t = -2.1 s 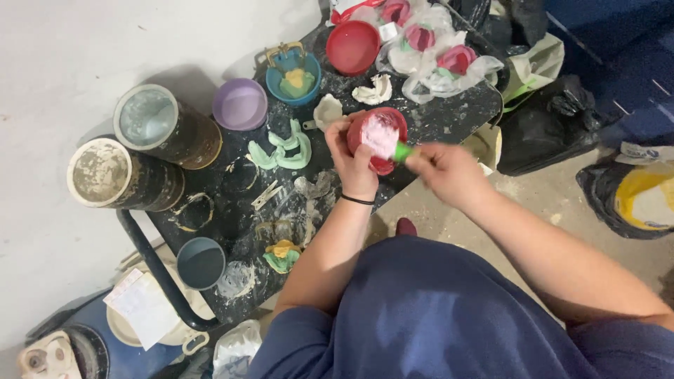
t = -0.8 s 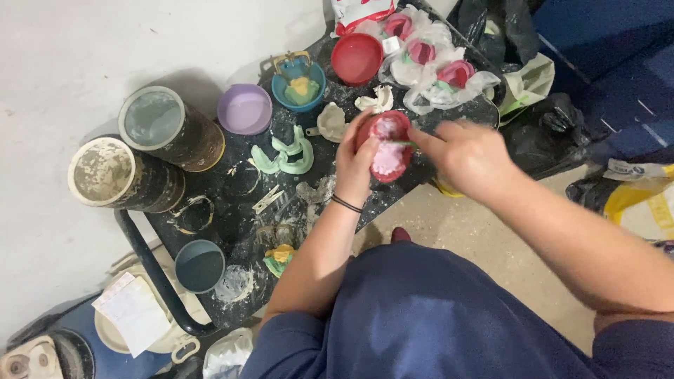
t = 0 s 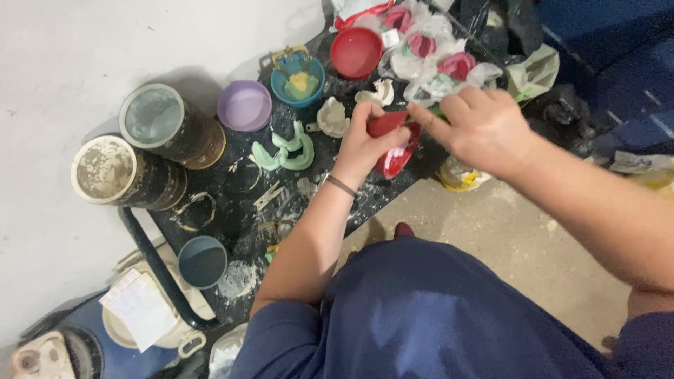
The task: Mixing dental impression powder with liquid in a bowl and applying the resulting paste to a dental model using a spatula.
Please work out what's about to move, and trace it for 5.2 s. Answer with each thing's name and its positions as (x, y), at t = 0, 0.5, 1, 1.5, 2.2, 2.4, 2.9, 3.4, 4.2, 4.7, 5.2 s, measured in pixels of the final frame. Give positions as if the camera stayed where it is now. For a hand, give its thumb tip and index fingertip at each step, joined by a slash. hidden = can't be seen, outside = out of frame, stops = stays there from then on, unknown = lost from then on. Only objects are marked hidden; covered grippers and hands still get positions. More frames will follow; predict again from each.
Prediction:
red mixing bowl: (396, 142) (380, 139) (386, 133) (387, 142) (385, 155) (372, 159) (360, 173) (371, 152) (432, 139) (432, 151) (440, 159)
green spatula: (430, 113) (400, 159) (408, 133) (403, 133) (400, 132) (411, 140) (396, 151) (397, 176) (445, 142) (445, 132) (442, 126)
left hand: (407, 133)/(384, 113) (372, 132)/(369, 110) (361, 127)/(360, 107) (371, 125)/(375, 105) (381, 149)/(376, 117) (371, 167)/(364, 124) (363, 169)/(341, 147) (359, 163)/(341, 130) (407, 119)/(407, 111) (425, 131)/(417, 113) (425, 143)/(420, 122)
right hand: (436, 112)/(418, 107) (404, 172)/(404, 160) (433, 149)/(416, 127) (429, 149)/(408, 134) (433, 135)/(415, 127) (424, 147)/(418, 135) (408, 162)/(405, 151) (405, 179)/(402, 178) (459, 151)/(460, 155) (474, 124)/(463, 117) (470, 115)/(452, 113)

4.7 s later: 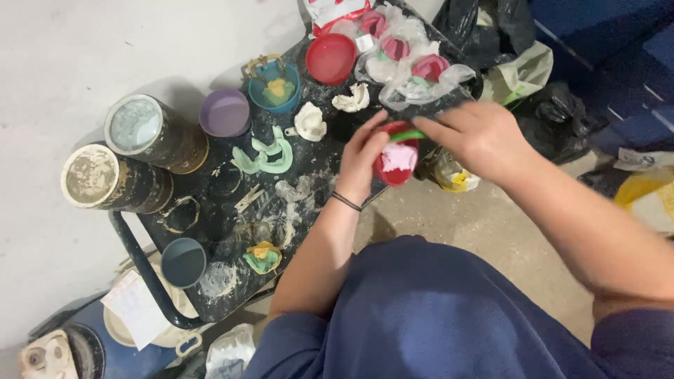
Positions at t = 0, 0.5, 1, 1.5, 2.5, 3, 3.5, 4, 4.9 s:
red mixing bowl: (396, 154) (405, 162) (390, 138) (384, 137) (393, 137) (369, 142) (359, 156) (340, 151) (340, 151)
green spatula: (411, 135) (402, 130) (409, 122) (385, 165) (400, 144) (389, 180) (417, 159) (404, 160) (415, 149)
metal impression tray: (294, 189) (294, 189) (294, 189) (294, 189) (294, 189) (294, 189) (294, 189) (306, 186) (371, 168)
left hand: (388, 134)/(385, 116) (390, 146)/(389, 126) (372, 132)/(379, 105) (376, 123)/(379, 103) (382, 126)/(380, 101) (355, 142)/(355, 115) (348, 152)/(354, 136) (318, 195)/(298, 182) (390, 181)/(347, 136)
right hand: (438, 127)/(427, 120) (428, 118)/(410, 116) (438, 135)/(423, 124) (417, 174)/(405, 164) (432, 151)/(420, 140) (390, 186)/(390, 179) (424, 162)/(415, 172) (411, 166)/(401, 173) (398, 164)/(411, 173)

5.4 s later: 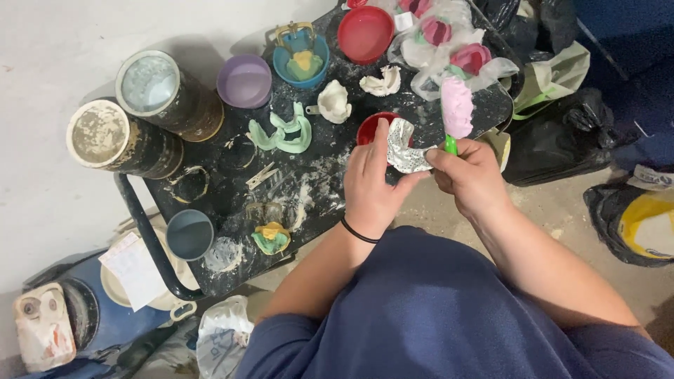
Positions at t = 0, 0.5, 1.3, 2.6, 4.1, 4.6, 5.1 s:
green spatula: (451, 143) (467, 124) (439, 148) (419, 128) (437, 125) (466, 109) (419, 132)
metal impression tray: (404, 151) (394, 145) (398, 145) (398, 155) (397, 170) (392, 162) (379, 135)
left hand: (427, 173)/(382, 121) (416, 169)/(375, 114) (417, 176)/(386, 119) (417, 175)/(381, 107) (410, 209)/(392, 124) (408, 194)/(388, 124) (389, 156)/(370, 107)
right hand: (430, 154)/(440, 168) (477, 131)/(460, 111) (441, 166)/(446, 138) (453, 132)/(429, 112) (449, 135)/(440, 113) (495, 117)/(474, 108) (469, 149)/(438, 128)

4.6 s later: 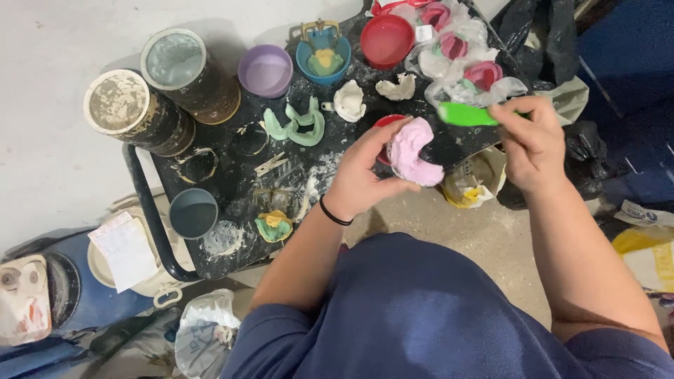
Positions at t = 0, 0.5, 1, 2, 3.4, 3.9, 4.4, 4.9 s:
green spatula: (482, 116) (436, 132) (449, 137) (445, 140) (450, 150) (469, 142) (433, 142) (450, 142)
metal impression tray: (412, 154) (399, 130) (382, 123) (411, 129) (412, 127) (392, 122) (397, 123) (380, 117)
left hand: (420, 189)/(409, 120) (404, 154)/(393, 103) (404, 158)/(374, 99) (427, 158)/(406, 105) (425, 154)/(405, 104) (408, 150)/(389, 102) (411, 146)/(393, 106) (395, 138)/(377, 104)
right hand: (508, 126)/(491, 114) (482, 153)/(455, 130) (495, 141)/(458, 131) (448, 164)/(452, 135) (451, 173)/(455, 145) (470, 170)/(477, 141) (438, 173)/(446, 142) (455, 175)/(456, 142)

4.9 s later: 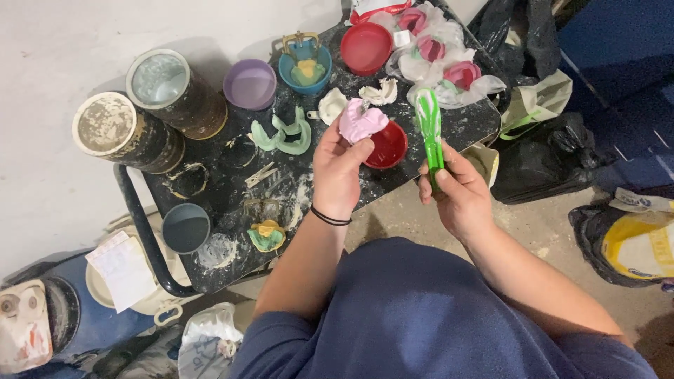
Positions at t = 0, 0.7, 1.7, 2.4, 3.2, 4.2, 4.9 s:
green spatula: (432, 142) (413, 155) (392, 151) stops
metal impression tray: (360, 122) (366, 123) (375, 152) (401, 147) (402, 125) (459, 125) (459, 139)
left hand: (376, 141)/(357, 110) (382, 140)/(358, 107) (391, 193)/(369, 119) (407, 190)/(396, 120) (396, 171)/(378, 118) (368, 174)/(374, 158) (378, 164)/(370, 167)
right hand: (439, 174)/(437, 142) (420, 183)/(419, 154) (393, 196)/(406, 105) (408, 191)/(451, 94) (420, 162)/(422, 83) (487, 139)/(476, 93) (489, 152)/(471, 105)

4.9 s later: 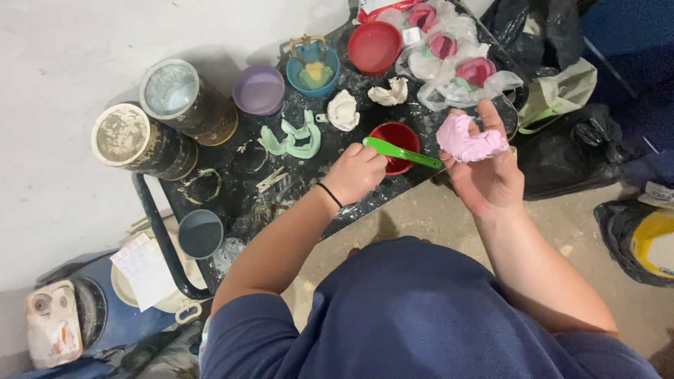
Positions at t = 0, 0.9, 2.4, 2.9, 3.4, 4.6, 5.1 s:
metal impression tray: (470, 140) (482, 136) (381, 90) (370, 134) (376, 146) (382, 149) (386, 151)
dental model on brass articulator: (314, 67) (315, 69) (322, 105) (327, 136) (330, 146) (342, 147) (350, 148)
left hand: (387, 165)/(379, 168) (316, 53)/(303, 46) (292, 93)/(303, 87) (308, 130)/(309, 98) (315, 137)/(320, 108) (326, 136)/(330, 112) (333, 137)/(334, 112)
right hand: (501, 154)/(482, 104) (509, 153)/(496, 106) (381, 133)/(380, 58) (374, 171)/(348, 107) (382, 177)/(353, 117) (390, 180)/(364, 117) (394, 183)/(368, 118)

